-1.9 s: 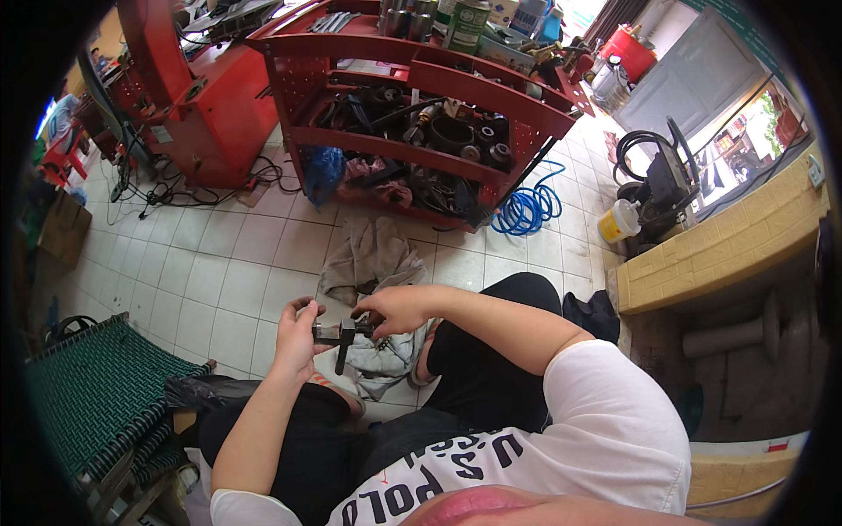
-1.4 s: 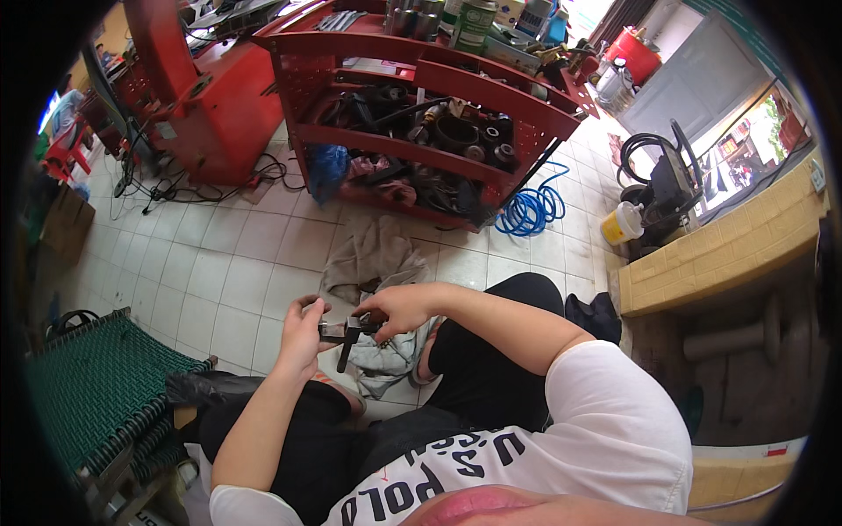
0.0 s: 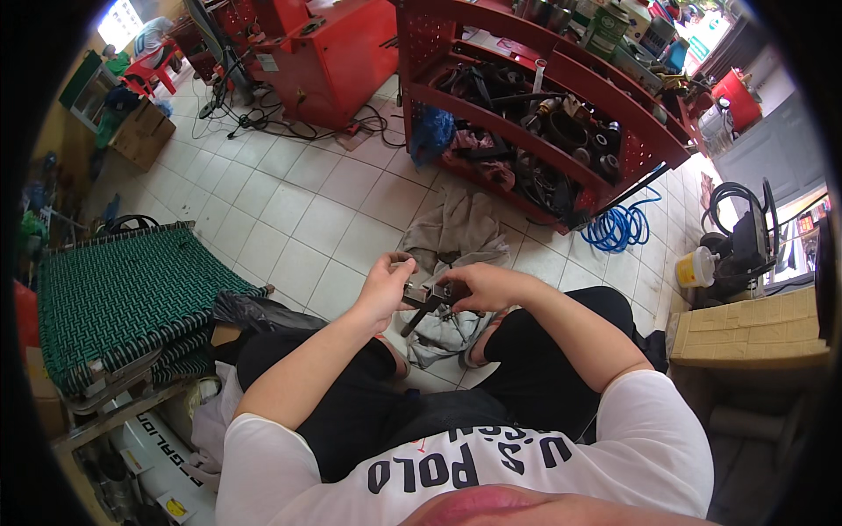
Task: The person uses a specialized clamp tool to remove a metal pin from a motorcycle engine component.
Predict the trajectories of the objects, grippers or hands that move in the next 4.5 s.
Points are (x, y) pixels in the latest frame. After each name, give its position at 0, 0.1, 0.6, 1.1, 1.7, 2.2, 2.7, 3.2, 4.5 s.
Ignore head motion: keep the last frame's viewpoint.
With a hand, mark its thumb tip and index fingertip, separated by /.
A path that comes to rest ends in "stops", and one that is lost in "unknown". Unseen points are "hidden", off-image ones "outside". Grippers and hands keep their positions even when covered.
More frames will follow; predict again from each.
right hand: (457, 312)/(441, 284) (456, 312)/(441, 283) (457, 320)/(442, 288) (458, 308)/(440, 279) (458, 314)/(441, 283) (463, 317)/(442, 281) (463, 317)/(446, 280) (457, 304)/(444, 271) (457, 305)/(438, 264)

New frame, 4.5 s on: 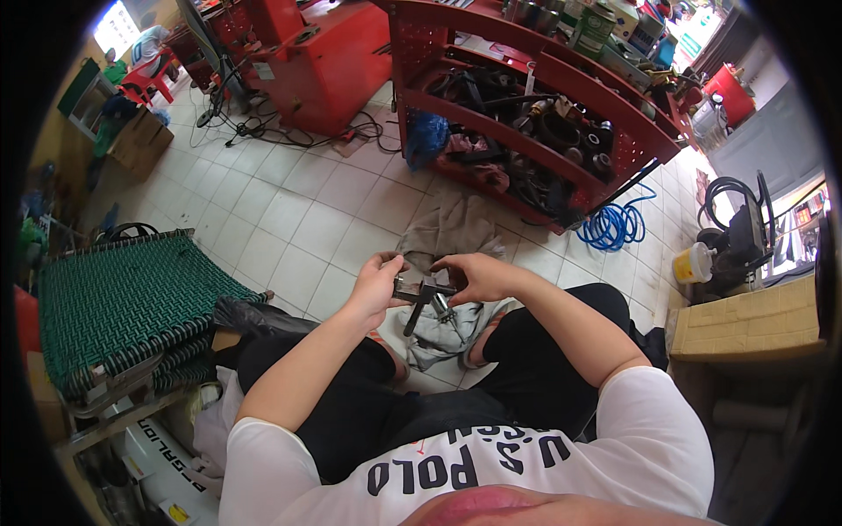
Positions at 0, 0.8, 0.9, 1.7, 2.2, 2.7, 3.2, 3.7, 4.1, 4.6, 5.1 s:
C-shaped steel clamp body with handle: (417, 295) (417, 296) (419, 296) (417, 298) (403, 286) (414, 303) (399, 290) (403, 289) (403, 295) stops
dark threaded press bolt with hex heads: (445, 291) (444, 295) (444, 295) (443, 301) (434, 277) (446, 297) (424, 270) (430, 273) (430, 279) stops
left hand: (400, 257)/(403, 257) (401, 258)/(403, 258) (401, 258)/(404, 258) (403, 259)/(406, 258) (381, 253)/(387, 256) (391, 270)/(397, 273) (371, 264)/(376, 267) (374, 264)/(379, 267) stops
right hand: (453, 305)/(434, 265) (448, 309)/(432, 271) (452, 310)/(436, 280) (452, 319)/(446, 304) (436, 295)/(439, 279) (443, 285)/(453, 305) (433, 260)/(435, 268) (437, 264)/(439, 273) (437, 271)/(444, 287) (438, 274)/(443, 291) (437, 278)/(446, 299)

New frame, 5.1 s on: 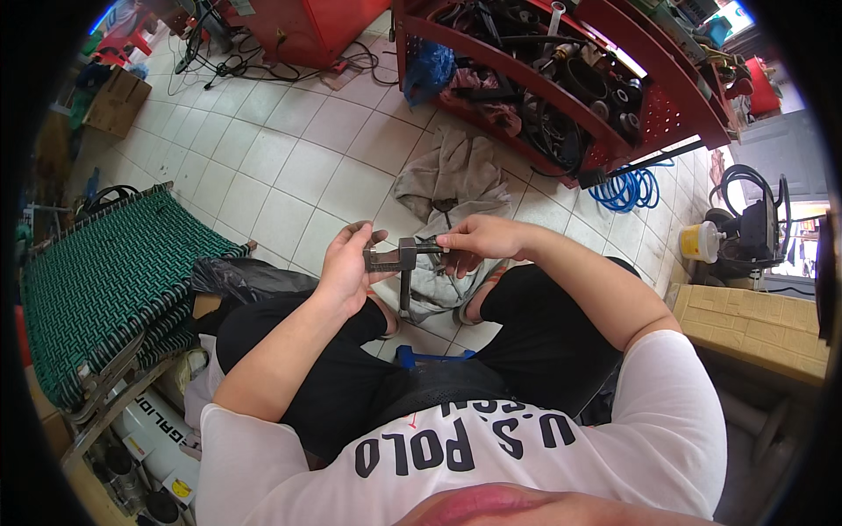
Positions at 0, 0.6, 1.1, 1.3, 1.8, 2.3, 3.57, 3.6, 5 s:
right hand: (437, 241)/(446, 262) (438, 251)/(447, 266) (438, 251)/(447, 265) (437, 259)/(446, 251) (441, 267)/(450, 274) (438, 256)/(447, 273) (440, 267)/(430, 241) (441, 265)/(430, 239) (438, 247)/(452, 261)

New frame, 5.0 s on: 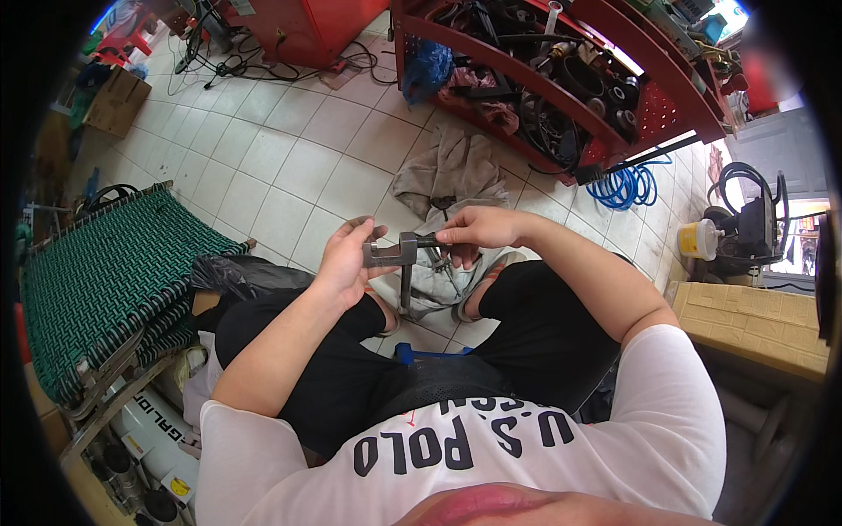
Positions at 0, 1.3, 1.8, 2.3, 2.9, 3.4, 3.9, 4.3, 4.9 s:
C-shaped steel clamp body with handle: (397, 255) (381, 236) (385, 233) (388, 234) (404, 220) (384, 239) (386, 212) (368, 201) (308, 196)
dark threaded press bolt with hex heads: (432, 241) (456, 176) (434, 231) (439, 211) (442, 209) (426, 239) (434, 223) (439, 242) (439, 237)
left hand: (367, 219)/(372, 221) (352, 221)/(358, 215) (358, 219)/(367, 212) (369, 210)/(397, 222) (388, 215)/(404, 229) (408, 231)/(435, 248) (392, 231)/(386, 239) (375, 227)/(365, 240) (324, 216)/(319, 245)
right hand: (436, 241)/(450, 255) (449, 189)/(451, 182) (420, 254)/(418, 254) (424, 236)/(424, 241) (425, 233)/(429, 239) (410, 265)/(411, 263) (422, 238)/(427, 250) (430, 261)/(444, 269) (430, 258)/(439, 265)

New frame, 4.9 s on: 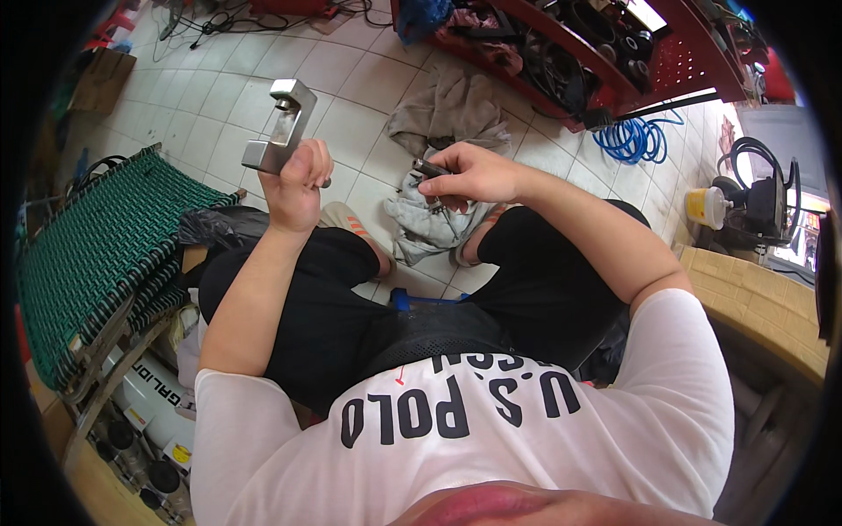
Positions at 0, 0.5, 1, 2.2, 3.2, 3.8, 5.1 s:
C-shaped steel clamp body with handle: (284, 129) (325, 132) (371, 171) (469, 162) hidden hidden hidden
dark threaded press bolt with hex heads: (432, 170) (435, 155) (486, 82) (492, 74) (397, 111) (382, 108) (376, 107)
left hand: (300, 148)/(297, 181) (315, 167)/(331, 188) (375, 163)/(373, 191) (468, 182)/(464, 171) (388, 109)/(404, 109) (369, 104)/(381, 103) (362, 104)/(373, 101)
right hand: (421, 192)/(431, 201) (421, 173)/(427, 186) (473, 99)/(476, 108) (482, 88)/(488, 100) (437, 108)/(422, 121) (426, 118)/(412, 151) (424, 114)/(410, 151)

